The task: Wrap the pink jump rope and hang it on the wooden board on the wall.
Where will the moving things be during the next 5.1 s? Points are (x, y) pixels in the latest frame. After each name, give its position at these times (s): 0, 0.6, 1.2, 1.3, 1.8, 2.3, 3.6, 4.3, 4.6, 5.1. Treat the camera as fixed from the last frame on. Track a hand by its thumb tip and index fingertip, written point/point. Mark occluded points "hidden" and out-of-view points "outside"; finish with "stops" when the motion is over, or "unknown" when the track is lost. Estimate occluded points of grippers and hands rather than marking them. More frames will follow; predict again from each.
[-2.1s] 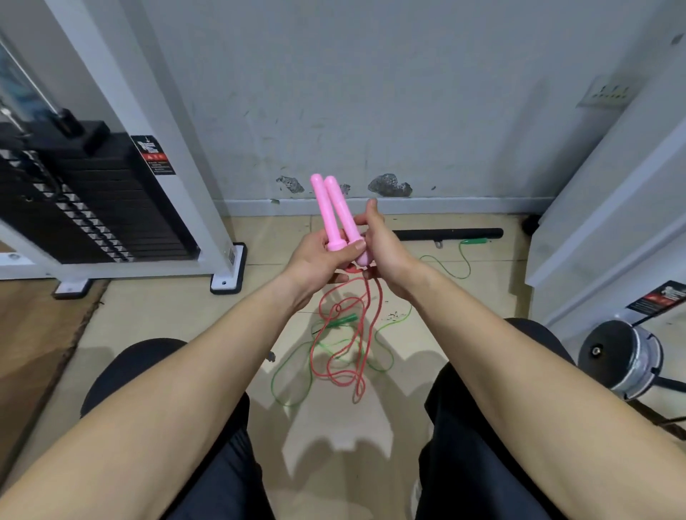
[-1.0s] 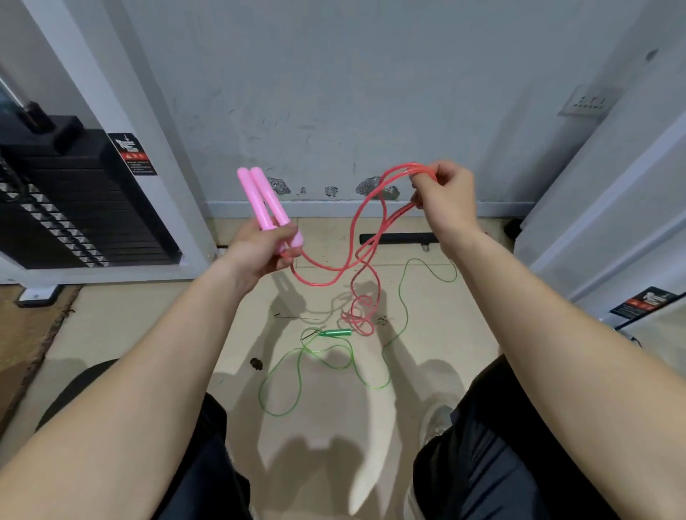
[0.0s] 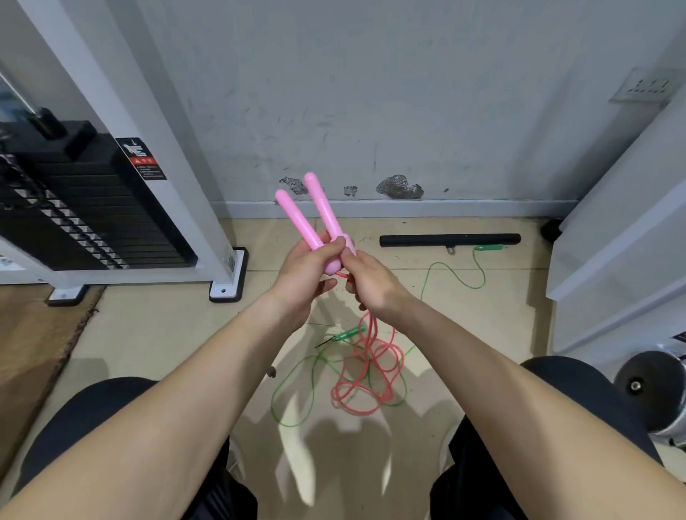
pink jump rope: (324, 232) (363, 307) (347, 300) (355, 309) (352, 315) (345, 325) (354, 309) (331, 315) (321, 311) (327, 285)
left hand: (342, 238)/(348, 238) (372, 336)/(367, 249) (370, 290)/(363, 270) (368, 260)/(363, 276) (351, 279)/(375, 287) (337, 317)/(372, 304) (335, 254)/(346, 260) (320, 248)/(332, 252) (322, 257)/(328, 250) (315, 270)/(325, 240)
right hand: (341, 245)/(335, 269) (349, 269)/(355, 293) (367, 270)/(355, 264) (369, 265)/(358, 256) (357, 272)/(353, 261) (349, 308)/(372, 286) (359, 258)/(357, 269) (344, 284)/(332, 274) (326, 280)/(318, 297) (334, 281)/(316, 261)

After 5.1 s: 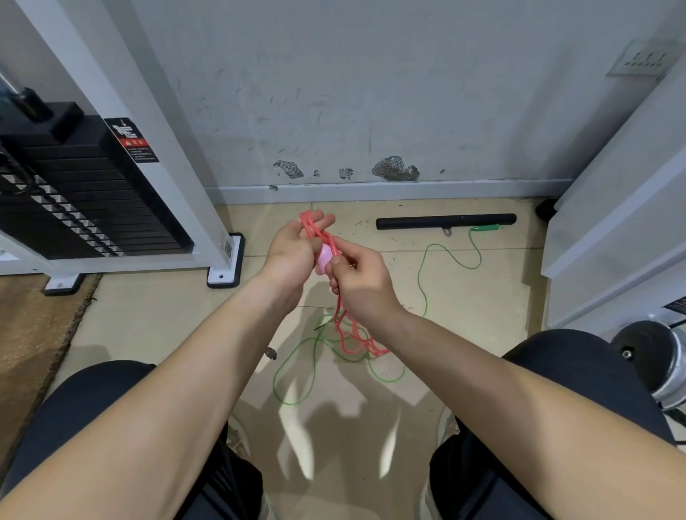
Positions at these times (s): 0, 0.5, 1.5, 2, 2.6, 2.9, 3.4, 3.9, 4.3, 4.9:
pink jump rope: (326, 263) (342, 244) (328, 263) (352, 293) (361, 310) (354, 284) (347, 240) (337, 228) (356, 276) (347, 268)
left hand: (314, 248)/(323, 218) (320, 231)/(319, 222) (308, 240)/(315, 218) (325, 248)/(337, 232) (353, 288)/(356, 257) (345, 263)/(342, 235) (326, 239)/(305, 225) (333, 228)/(301, 227) (355, 270)/(342, 235) (345, 259)/(328, 224)
right hand: (333, 257)/(314, 239) (332, 273)/(319, 232) (372, 254)/(355, 275) (356, 278)/(365, 286) (359, 290)/(373, 292) (367, 270)/(365, 277) (345, 268)/(336, 249) (337, 263)/(342, 274) (358, 294)/(394, 297) (368, 270)/(357, 271)

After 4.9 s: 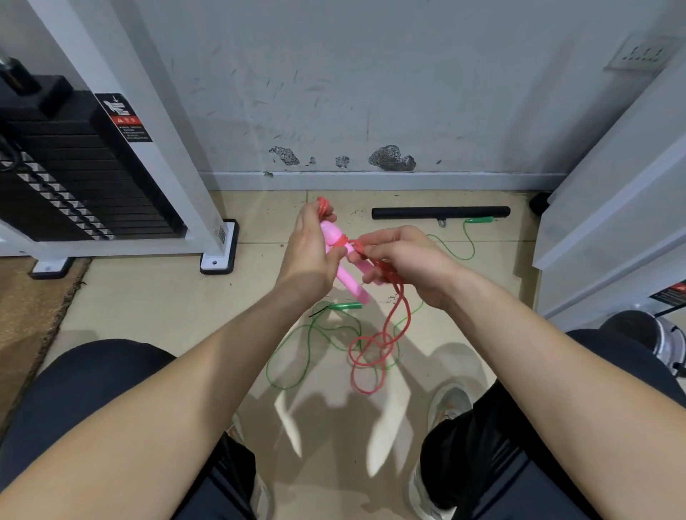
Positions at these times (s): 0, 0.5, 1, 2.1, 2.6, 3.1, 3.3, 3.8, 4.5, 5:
pink jump rope: (344, 252) (349, 232) (335, 217) (341, 273) (337, 274) (344, 232) (347, 234) (335, 221) (326, 211) (335, 270)
left hand: (342, 244)/(325, 208) (345, 221)/(309, 217) (333, 211)/(296, 208) (346, 274)/(346, 220) (342, 275)/(347, 226) (353, 226)/(317, 204) (338, 223)/(316, 207) (334, 212)/(295, 210) (328, 197)/(307, 179) (341, 276)/(344, 219)
right hand: (365, 254)/(354, 255) (347, 253)/(346, 256) (336, 259)/(338, 288) (363, 269)/(362, 274) (369, 245)/(372, 269) (357, 239)/(344, 228) (354, 240)/(350, 223) (339, 260)/(334, 262) (360, 260)/(359, 274) (377, 232)/(383, 266)

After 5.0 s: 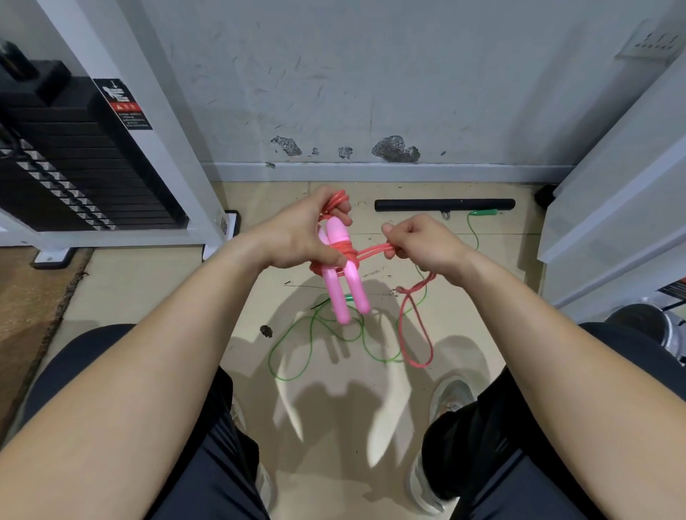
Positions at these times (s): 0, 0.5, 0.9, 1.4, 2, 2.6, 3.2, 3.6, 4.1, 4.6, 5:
pink jump rope: (339, 261) (330, 233) (340, 224) (346, 240) (339, 218) (343, 213) (341, 214) (316, 202) (331, 214) (351, 265) (344, 235)
left hand: (344, 267)/(347, 208) (333, 232)/(325, 182) (344, 221)/(311, 184) (351, 211)/(306, 212) (333, 212)/(296, 208) (338, 202)/(299, 197) (338, 209)/(298, 203) (315, 201)/(299, 199) (330, 211)/(318, 199) (350, 267)/(347, 212) (356, 234)/(316, 205)
right hand: (381, 222)/(388, 257) (373, 234)/(353, 236) (363, 231)/(339, 210) (332, 274)/(337, 259) (339, 257)/(334, 273) (343, 251)/(360, 203) (337, 256)/(330, 227) (342, 250)/(331, 240) (390, 238)/(394, 252) (379, 236)/(383, 254) (364, 242)/(346, 247)

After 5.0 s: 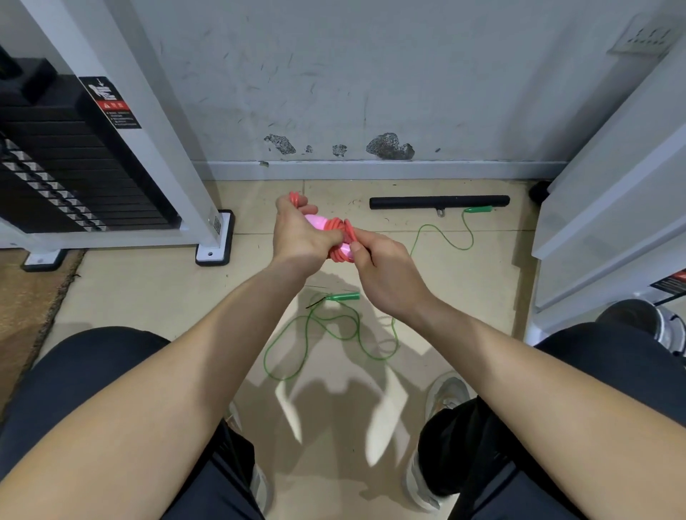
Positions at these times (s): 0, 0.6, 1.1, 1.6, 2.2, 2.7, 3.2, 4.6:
pink jump rope: (337, 234) (335, 224) (325, 215) (336, 226) (330, 219) (338, 224) (367, 249) (384, 248)
left hand: (349, 233)/(308, 204) (319, 212)/(315, 223) (324, 213)/(325, 206) (346, 221)/(314, 191) (337, 215)/(292, 176) (347, 222)/(303, 179) (369, 248)/(361, 193) (397, 259)/(376, 196)
right hand: (356, 240)/(338, 245) (350, 242)/(335, 219) (344, 243)/(343, 238) (376, 240)/(382, 254) (371, 245)/(376, 259) (376, 246)/(384, 252) (377, 256)/(379, 257) (390, 197)/(378, 206)

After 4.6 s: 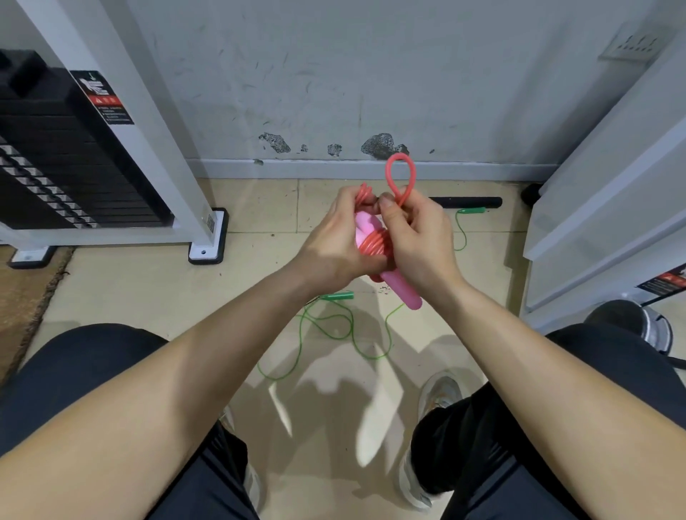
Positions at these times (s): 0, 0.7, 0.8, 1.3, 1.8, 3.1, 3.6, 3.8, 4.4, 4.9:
pink jump rope: (378, 248) (370, 254) (371, 254) (375, 254) (378, 251) (369, 266) (373, 275) (365, 264) (346, 296) (362, 293)
left hand: (391, 258)/(371, 196) (340, 206)/(361, 203) (340, 204)/(357, 203) (345, 198)/(370, 204) (333, 202)/(364, 210) (343, 231)/(343, 227) (366, 244)/(356, 229) (356, 231)/(357, 223) (350, 233)/(356, 229) (351, 242)/(359, 239)
right hand: (385, 197)/(372, 205) (383, 196)/(366, 221) (387, 195)/(362, 217) (381, 198)/(384, 222) (391, 195)/(382, 209) (351, 230)/(345, 223) (362, 211)/(368, 239) (367, 216)/(372, 216) (342, 256)/(356, 271) (347, 273)/(358, 287)

